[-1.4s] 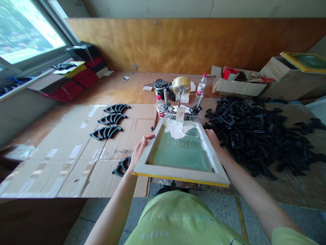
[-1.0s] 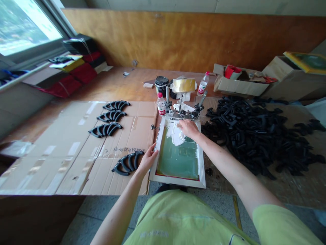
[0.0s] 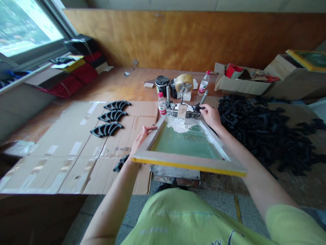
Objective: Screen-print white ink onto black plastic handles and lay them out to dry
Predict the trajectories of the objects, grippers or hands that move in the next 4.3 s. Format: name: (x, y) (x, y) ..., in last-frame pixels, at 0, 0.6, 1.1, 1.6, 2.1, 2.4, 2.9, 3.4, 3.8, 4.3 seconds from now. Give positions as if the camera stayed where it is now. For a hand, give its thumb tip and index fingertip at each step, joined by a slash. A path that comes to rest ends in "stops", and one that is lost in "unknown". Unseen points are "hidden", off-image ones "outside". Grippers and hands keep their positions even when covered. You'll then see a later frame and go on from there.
screen-printing frame with yellow edge: (184, 144) (200, 113) (200, 113) (200, 113) (200, 113) (200, 113) (200, 113) (200, 113) (200, 113) (180, 138)
bunch of black plastic handles: (121, 164) (121, 164) (121, 164) (122, 167) (108, 165) (109, 162) (112, 160) (98, 144) (101, 146) (101, 146)
black plastic handle: hidden (160, 155) (115, 173) (114, 170) hidden hidden hidden hidden hidden hidden
left hand: (146, 127)/(157, 128) (160, 154)/(165, 158) (116, 173)/(125, 179) (127, 173)/(124, 169) (122, 168)/(124, 166) (123, 169)/(123, 165) (135, 167)/(129, 162) (110, 149)/(104, 146) (129, 143)/(126, 137) (146, 127)/(156, 127)
right hand: (199, 113)/(198, 109) (185, 152)/(180, 151) (212, 144)/(211, 140) (178, 144)/(174, 141) (133, 164)/(136, 161) (134, 163)/(138, 161) (132, 163)/(133, 163) (111, 158)/(108, 153) (173, 144)/(171, 138) unknown

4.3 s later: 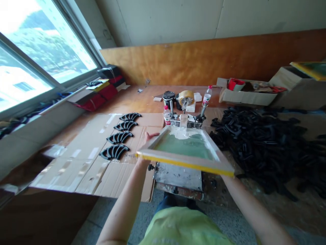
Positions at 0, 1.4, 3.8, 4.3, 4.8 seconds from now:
screen-printing frame with yellow edge: (183, 147) (184, 160) (193, 131) (182, 161) (181, 161)
small wooden squeegee: (183, 120) (182, 124) (181, 117) (178, 128) (180, 141)
left hand: (150, 134)/(159, 135) (155, 146)/(160, 144) (151, 122)/(159, 123) (162, 155)/(161, 149) (162, 155)/(162, 152)

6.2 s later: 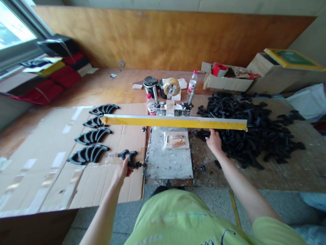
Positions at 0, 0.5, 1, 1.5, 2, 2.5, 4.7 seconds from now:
screen-printing frame with yellow edge: (174, 123) (174, 123) (172, 152) (171, 152) (171, 154) (177, 134) (173, 146)
small wooden squeegee: (170, 108) (170, 108) (170, 108) (166, 134) (169, 143) (171, 111) (171, 111)
black plastic handle: (206, 135) (182, 138) hidden hidden hidden hidden hidden
left hand: (130, 156)/(133, 167) (130, 133)/(135, 136) (137, 143)/(147, 142) (150, 154)/(149, 148) (150, 153)/(148, 147) (132, 124)/(142, 122) (133, 134)/(145, 134)
right hand: (204, 137)/(206, 131) (185, 140)/(183, 136) (195, 130)/(191, 127) (173, 134)/(171, 135) (174, 143)/(170, 144) (197, 113)/(197, 112) (195, 127)/(190, 121)

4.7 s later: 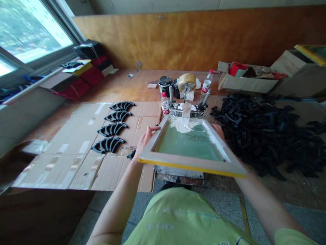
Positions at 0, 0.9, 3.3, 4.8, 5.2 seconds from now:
screen-printing frame with yellow edge: (187, 144) (182, 150) (188, 142) (186, 143) (203, 118)
small wooden squeegee: (186, 111) (181, 137) (186, 106) stops
left hand: (151, 129)/(160, 130) (163, 147)/(162, 143) (153, 127)/(161, 129) (155, 129)/(160, 128) (163, 126)/(168, 127)
right hand: (208, 127)/(204, 121) (186, 139)/(183, 140) (207, 126)/(203, 122) (199, 111)/(198, 105) (191, 141)/(190, 138)

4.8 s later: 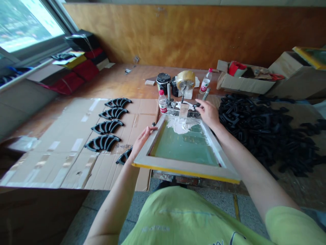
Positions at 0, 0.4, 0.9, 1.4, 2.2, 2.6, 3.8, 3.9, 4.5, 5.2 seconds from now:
screen-printing frame with yellow edge: (183, 145) (202, 119) (202, 119) (202, 119) (202, 119) (202, 119) (190, 135) (187, 146) (179, 150) (182, 151)
small wooden squeegee: (184, 111) (184, 111) (184, 111) (184, 111) (184, 111) (184, 111) (184, 111) (184, 111) (178, 135) (186, 108)
bunch of black plastic handles: (125, 157) (125, 157) (125, 157) (119, 158) (113, 159) (92, 161) (92, 164) stops
black plastic handle: hidden (183, 137) (118, 169) hidden hidden hidden hidden hidden hidden hidden
black plastic handle: hidden hidden hidden (193, 131) (184, 138) (184, 138) hidden hidden hidden hidden
left hand: (151, 128)/(157, 127) (160, 126)/(165, 126) (122, 165)/(132, 169) unknown
right hand: (197, 110)/(197, 104) (188, 140)/(187, 137) unknown

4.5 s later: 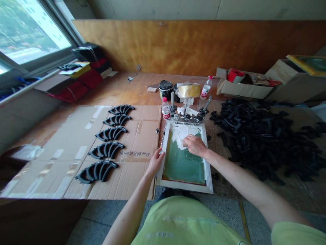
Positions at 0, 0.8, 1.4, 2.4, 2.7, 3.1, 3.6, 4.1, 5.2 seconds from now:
screen-printing frame with yellow edge: (184, 156) (187, 157) (182, 129) (199, 125) (189, 151) (184, 156) (185, 157) (194, 138) (188, 127)
small wooden squeegee: (184, 142) (192, 117) (192, 117) (192, 117) (192, 117) (186, 132) (186, 147) (188, 113) (188, 113)
black plastic handle: hidden hidden (170, 156) hidden hidden (148, 152) stops
black plastic handle: hidden hidden hidden (186, 144) hidden hidden hidden hidden (143, 154)
left hand: (164, 152)/(163, 148) (160, 142)/(163, 140) (174, 154)/(177, 159) (155, 118)/(163, 121) (155, 139)/(162, 138) (164, 154)/(162, 149) (164, 154)/(162, 149) (157, 129)/(162, 128) (148, 152)/(147, 155)
right hand: (189, 143)/(185, 143) (193, 119)/(193, 109) (184, 157)/(181, 156) (190, 148)/(184, 145) unknown

